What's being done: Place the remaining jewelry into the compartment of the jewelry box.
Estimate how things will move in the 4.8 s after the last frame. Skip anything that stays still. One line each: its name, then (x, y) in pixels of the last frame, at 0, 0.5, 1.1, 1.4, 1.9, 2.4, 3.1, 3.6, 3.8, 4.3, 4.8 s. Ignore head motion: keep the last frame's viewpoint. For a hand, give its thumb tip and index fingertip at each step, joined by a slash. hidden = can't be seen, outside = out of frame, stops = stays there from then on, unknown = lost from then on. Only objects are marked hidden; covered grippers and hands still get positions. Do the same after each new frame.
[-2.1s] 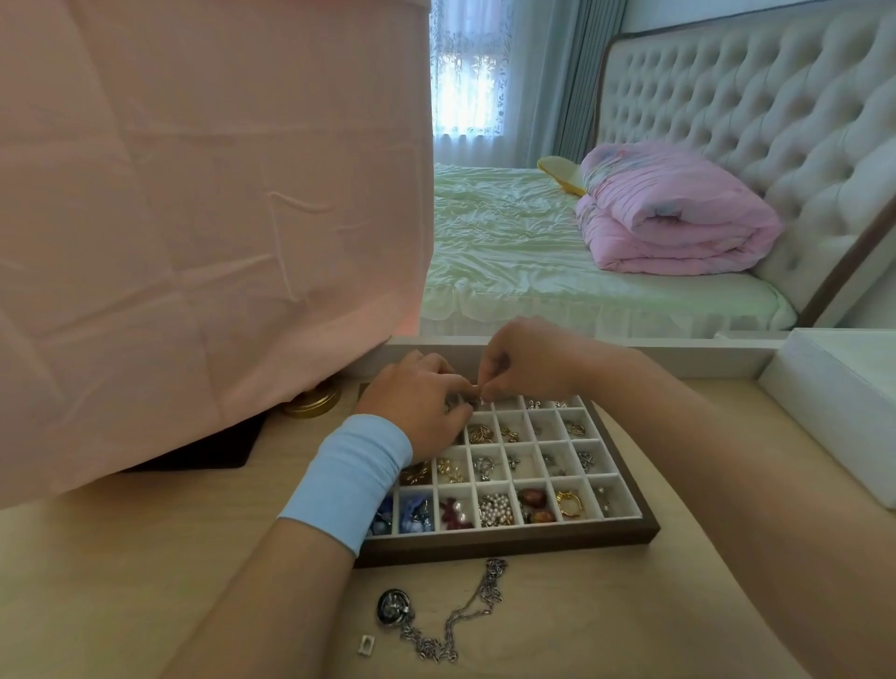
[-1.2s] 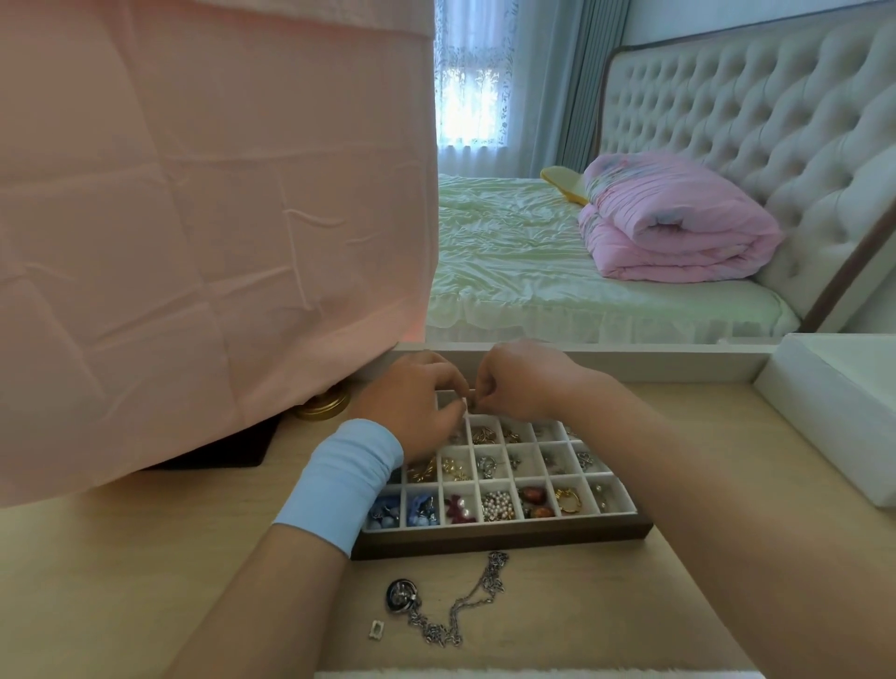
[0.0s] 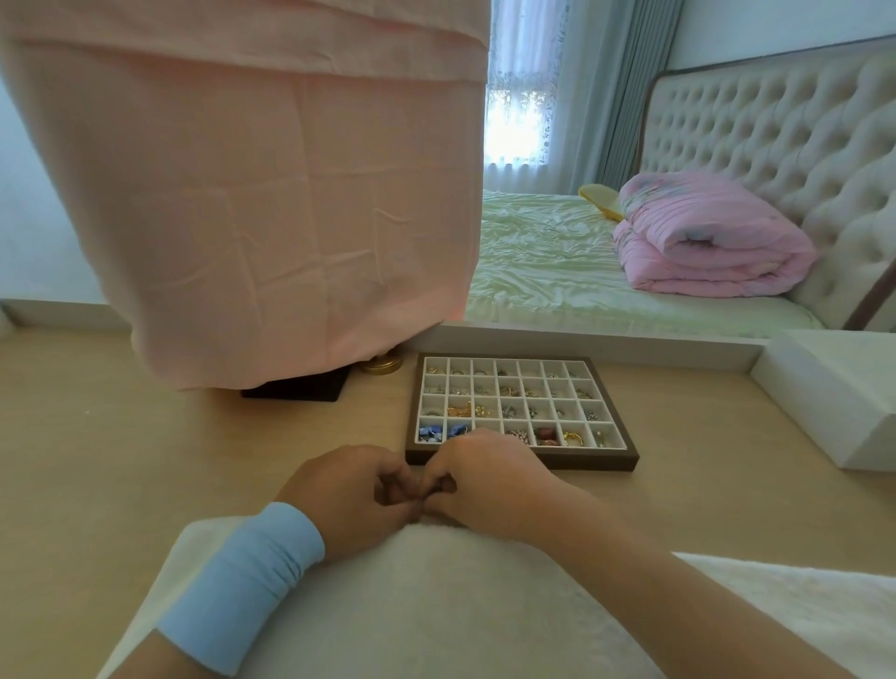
small rectangular silver charm: (421, 501) (451, 416) (562, 377) hidden hidden hidden hidden hidden hidden hidden hidden
silver chain necklace with dark pendant: (475, 502) (475, 502) (475, 502) (475, 502) (475, 502) (457, 505) (482, 459) (494, 461) (504, 470) (531, 359) (533, 300)
left hand: (428, 504)/(420, 496) (452, 421)/(456, 415) (542, 412)/(524, 369) (541, 413)/(527, 367) (489, 427)/(497, 429) (444, 472)/(458, 468) (440, 380)/(453, 380) (466, 434)/(465, 443) (428, 406)/(444, 416) (402, 394)/(415, 413) (506, 334)/(508, 317)
right hand: (420, 488)/(409, 491) (451, 413)/(447, 414) (559, 373)/(555, 376) (561, 378)/(553, 386) (510, 420)/(509, 426) (477, 501)/(483, 500) (463, 431)/(458, 430) (502, 394)/(536, 437) (551, 357)/(591, 405) (600, 290)/(587, 301) (557, 199)/(538, 217)

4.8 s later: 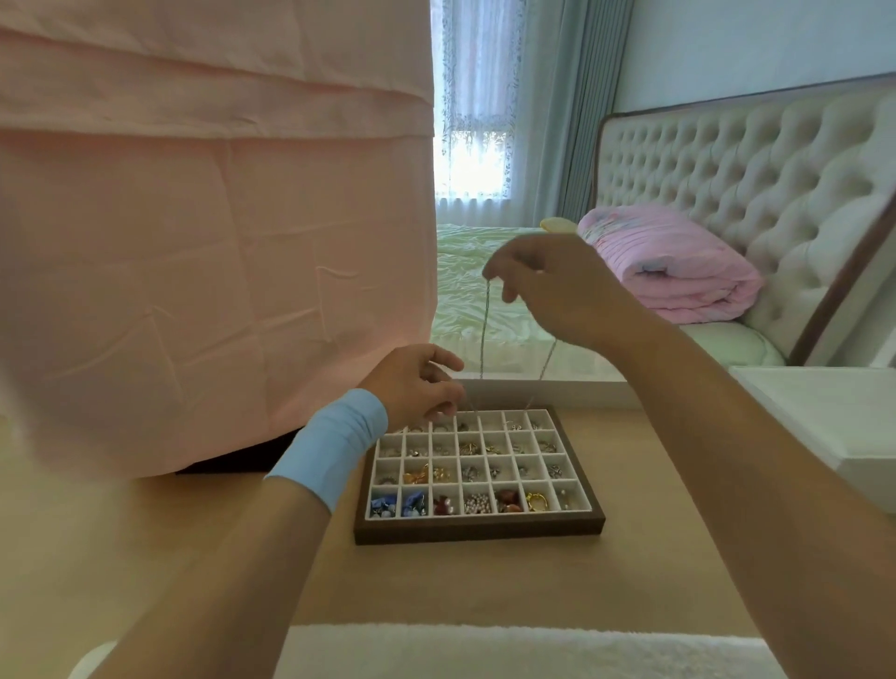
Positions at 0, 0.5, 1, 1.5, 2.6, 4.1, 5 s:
silver chain necklace with dark pendant: (484, 357) (509, 339) (494, 351) (491, 396) (485, 414) (476, 416) (476, 416)
brown jewelry box with white compartments: (473, 470) (473, 470) (473, 470) (473, 470) (473, 470) (473, 470) (450, 458)
left hand: (460, 393)/(461, 374) (502, 406)/(505, 398) (499, 387)/(506, 382) (484, 400)/(490, 395) (477, 417)/(489, 405) (480, 435)/(482, 413) (401, 509)/(373, 429)
right hand: (500, 258)/(483, 276) (503, 228)/(487, 238) (483, 274)/(473, 285) (489, 357)/(479, 368) (493, 397)/(482, 405) (522, 399)/(494, 391) (490, 513)/(512, 419)

